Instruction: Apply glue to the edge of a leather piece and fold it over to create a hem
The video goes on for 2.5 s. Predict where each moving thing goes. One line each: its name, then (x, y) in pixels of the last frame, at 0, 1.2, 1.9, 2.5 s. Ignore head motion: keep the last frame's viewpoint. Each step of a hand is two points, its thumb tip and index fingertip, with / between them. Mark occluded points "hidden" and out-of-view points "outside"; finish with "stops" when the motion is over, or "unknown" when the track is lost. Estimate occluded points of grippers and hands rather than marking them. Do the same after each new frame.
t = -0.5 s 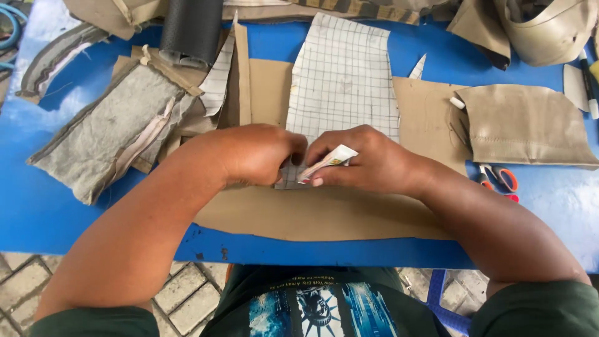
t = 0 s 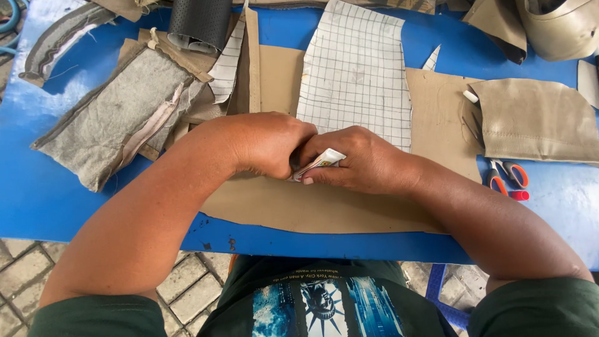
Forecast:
small white glue tube: (319, 163) (425, 165) (452, 150) (424, 150)
left hand: (284, 175)/(302, 162) (287, 177)/(299, 158) (300, 178)/(308, 154) (301, 138)/(303, 134)
right hand: (302, 182)/(298, 168) (402, 180)/(398, 174) (424, 160)/(420, 160) (403, 157)/(407, 138)

